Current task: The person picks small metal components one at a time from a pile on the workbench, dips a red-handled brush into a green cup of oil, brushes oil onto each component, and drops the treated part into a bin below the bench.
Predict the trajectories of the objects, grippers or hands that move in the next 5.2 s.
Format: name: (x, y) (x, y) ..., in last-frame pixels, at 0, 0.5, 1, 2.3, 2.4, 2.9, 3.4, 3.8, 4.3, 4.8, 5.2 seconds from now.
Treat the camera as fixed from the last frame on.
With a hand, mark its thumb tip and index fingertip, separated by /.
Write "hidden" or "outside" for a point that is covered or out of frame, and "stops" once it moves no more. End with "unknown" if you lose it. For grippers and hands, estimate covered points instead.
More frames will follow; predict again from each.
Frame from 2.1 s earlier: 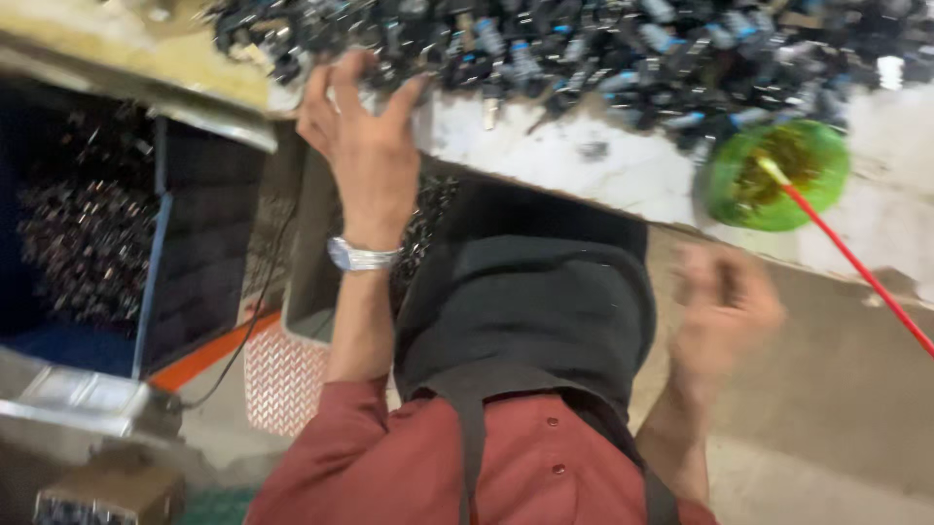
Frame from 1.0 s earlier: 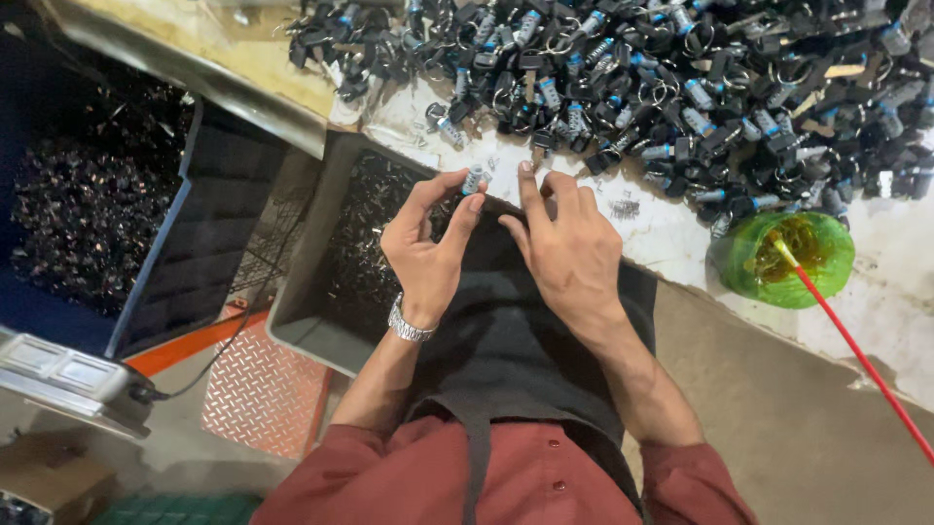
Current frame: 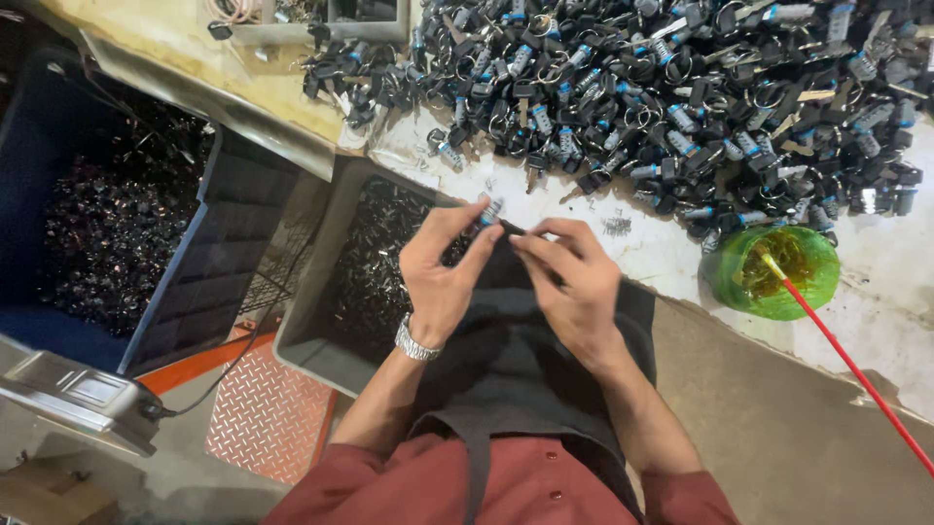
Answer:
red-handled brush: (851, 365) (851, 365) (851, 365) (860, 357) (833, 337) (849, 380) (849, 380) (849, 380) (849, 380) (849, 380) (869, 402)
blue-banded lock cylinder with keys: (490, 213) (595, 283) (611, 293) (581, 274) (508, 245) hidden hidden hidden hidden hidden hidden
blue-banded lock cylinder with keys: (448, 153) (448, 153) (448, 153) (448, 153) (448, 153) (443, 158) (496, 213) (602, 280) (621, 293) (626, 304) (625, 289)
left hand: (494, 231)/(482, 202) (585, 302)/(585, 272) (592, 306)/(604, 286) (568, 287)/(565, 261) (508, 264)/(504, 240) (453, 167)/(462, 150) (496, 222)/(496, 200) (599, 298)/(594, 267) (605, 310)/(614, 287) (617, 325)/(617, 292) (614, 307)/(614, 276)
right hand: (521, 250)/(520, 233) (609, 284)/(621, 278) (613, 302)/(631, 298) outside/(894, 397) (888, 400)/(865, 364) (611, 301)/(619, 290) (556, 246)/(556, 227) (627, 297)/(630, 286) (620, 303)/(637, 300) (802, 366)/(825, 358) (923, 441)/(871, 401)

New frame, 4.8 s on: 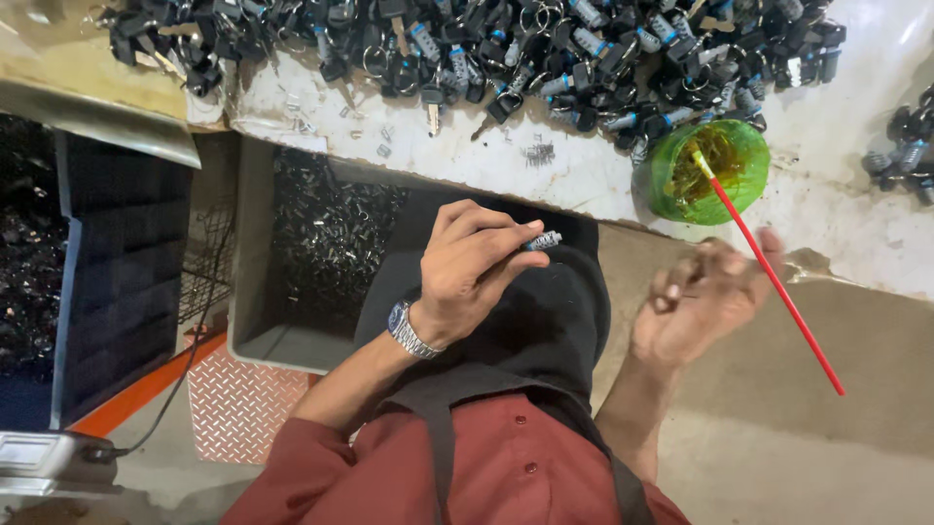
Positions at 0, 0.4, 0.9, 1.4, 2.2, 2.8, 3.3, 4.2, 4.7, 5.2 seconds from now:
red-handled brush: (768, 271) (790, 286) (782, 272) (782, 272) (782, 272) (784, 281) (724, 279) (784, 263) stops
blue-banded lock cylinder with keys: (543, 241) (538, 225) (536, 225) (554, 225) (574, 261) (575, 259) (574, 233) hidden hidden hidden
blue-banded lock cylinder with keys: hidden hidden hidden hidden (518, 86) (518, 86) (518, 86) (477, 116) (457, 130) (457, 146)
left hand: (543, 263)/(534, 229) (536, 245)/(528, 212) (516, 238)/(511, 209) (531, 239)/(529, 212) (565, 284)/(563, 257) (563, 279)/(564, 250) (567, 256)/(559, 224) (500, 144)/(493, 111) (446, 173)/(464, 138) (450, 160)/(455, 140)
right hand: (728, 263)/(749, 250) (840, 311)/(793, 283) (753, 264)/(767, 251) (755, 203)/(786, 182) (583, 259)/(594, 255) (797, 300)/(786, 267) (786, 301)/(744, 284) (721, 246)/(711, 255) (521, 206)/(545, 153) (575, 191)/(578, 180)

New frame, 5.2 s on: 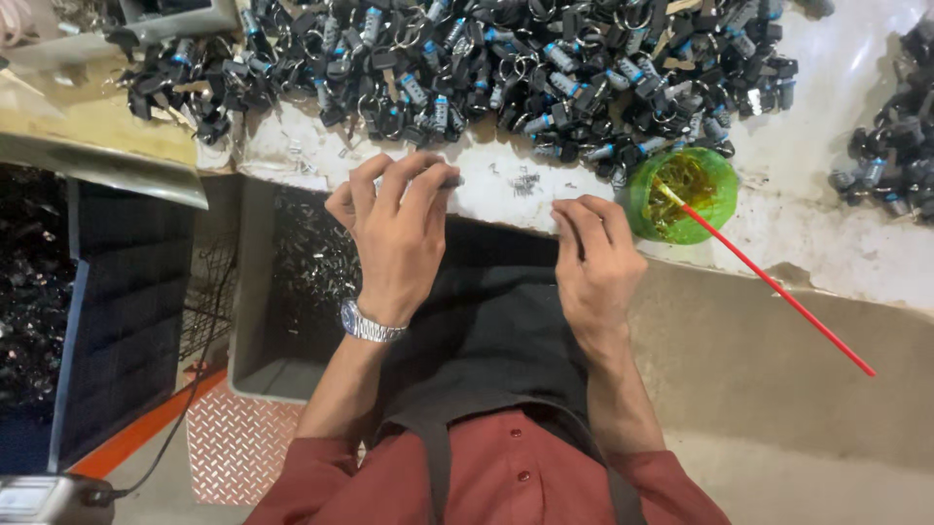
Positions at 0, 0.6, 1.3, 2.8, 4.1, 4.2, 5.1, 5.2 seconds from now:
red-handled brush: (766, 279) (766, 279) (766, 279) (766, 279) (688, 286) (765, 292) (771, 282) (771, 282)
blue-banded lock cylinder with keys: (450, 179) (437, 210) (444, 191) (540, 229) (548, 239) (546, 245) hidden hidden
blue-banded lock cylinder with keys: (439, 114) (439, 114) (439, 114) (439, 114) (439, 114) (439, 114) (439, 114) (416, 110)
left hand: (444, 192)/(448, 174) (433, 216)/(444, 189) (444, 204)/(452, 171) (525, 260)/(527, 231) (548, 259)/(546, 227) (543, 265)/(538, 235) (427, 115)/(411, 94) (425, 115)/(408, 93)
right hand: (564, 217)/(566, 206) (540, 248)/(570, 192) (547, 180)/(545, 169) (561, 231)/(570, 224) (745, 300)/(718, 289) (820, 321)/(785, 295) (533, 218)/(557, 170) (527, 218)/(554, 166)

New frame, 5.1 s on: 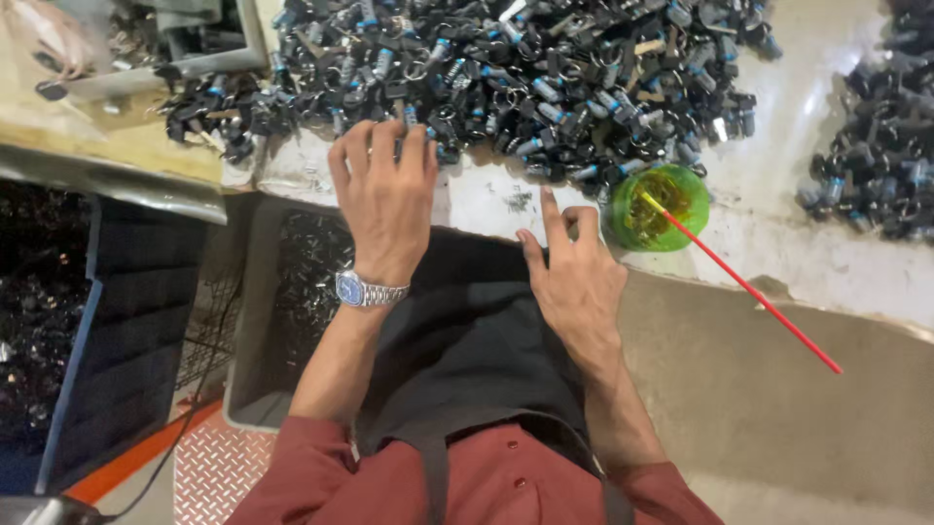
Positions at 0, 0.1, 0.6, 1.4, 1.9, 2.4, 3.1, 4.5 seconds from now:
red-handled brush: (741, 281) (741, 281) (741, 281) (741, 281) (741, 281) (727, 302) (749, 303) (744, 298)
blue-banded lock cylinder with keys: (430, 139) (421, 138) (412, 154) (540, 272) (545, 272) (551, 259) (456, 249) hidden
blue-banded lock cylinder with keys: hidden hidden hidden (429, 162) (429, 162) (429, 162) (429, 162) (473, 244)
left hand: (430, 147)/(416, 128) (428, 147)/(414, 128) (428, 161)/(402, 156) (539, 300)/(539, 263) (539, 301)/(542, 268) (545, 284)/(545, 252) (456, 269)/(451, 244) (472, 256)/(485, 230)
right hand: (526, 238)/(546, 195) (520, 238)/(543, 192) (561, 278)/(568, 266) (558, 282)/(567, 275) (639, 282)/(641, 283) (790, 323)/(747, 308) (798, 329)/(767, 308) (544, 234)/(546, 225)

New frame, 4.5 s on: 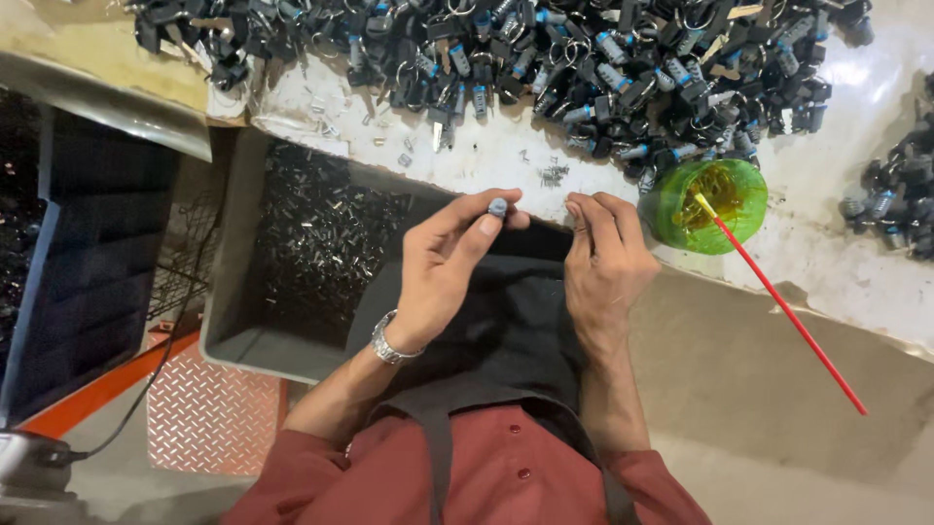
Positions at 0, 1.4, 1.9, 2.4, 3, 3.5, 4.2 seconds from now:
red-handled brush: (781, 303) (781, 303) (732, 309) (771, 313) (784, 285) stops
blue-banded lock cylinder with keys: (498, 210) (571, 260) (570, 249) (562, 255) hidden hidden hidden
blue-banded lock cylinder with keys: hidden hidden hidden hidden hidden (398, 110) (538, 207)
left hand: (494, 223)/(511, 195) (562, 277)/(565, 247) (562, 268)/(562, 237) (551, 276)/(549, 246) (444, 132)/(415, 119) (400, 128)/(390, 104) (538, 239)/(527, 177)
right hand: (573, 205)/(577, 196) (722, 275)/(725, 284) (783, 327)/(729, 315) (815, 344)/(777, 318) (644, 271)/(643, 285) (537, 239)/(552, 197) (553, 209)/(547, 193)

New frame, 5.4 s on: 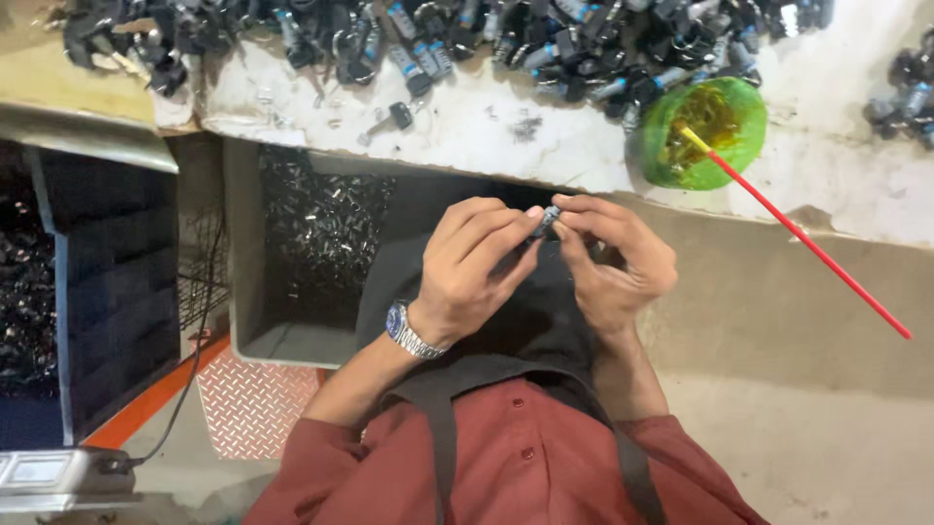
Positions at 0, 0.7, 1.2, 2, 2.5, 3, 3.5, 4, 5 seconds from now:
red-handled brush: (795, 232) (837, 255) (718, 248) (762, 207) (762, 207) (762, 207) (762, 207) (762, 207) (682, 244)
blue-banded lock cylinder with keys: (546, 220) (547, 209) (565, 203) hidden hidden hidden hidden hidden hidden
blue-banded lock cylinder with keys: (406, 64) (406, 64) (406, 64) (395, 101) (373, 110) (383, 104) (524, 206) (538, 210) (543, 197)
left hand: (537, 238)/(538, 212) (537, 226)/(539, 200) (555, 223)/(554, 191) (415, 110)/(391, 88) (341, 126)/(327, 112) (385, 125)/(361, 97) (519, 228)/(509, 197) (531, 228)/(526, 205) (540, 221)/(533, 193)
right hand: (562, 222)/(573, 217) (846, 268)/(807, 240) (777, 263)/(726, 257) (632, 216)/(632, 213) (412, 188)/(410, 107) (456, 187)/(440, 162) (542, 201)/(550, 187) (610, 189)/(624, 195) (754, 248)/(713, 239)

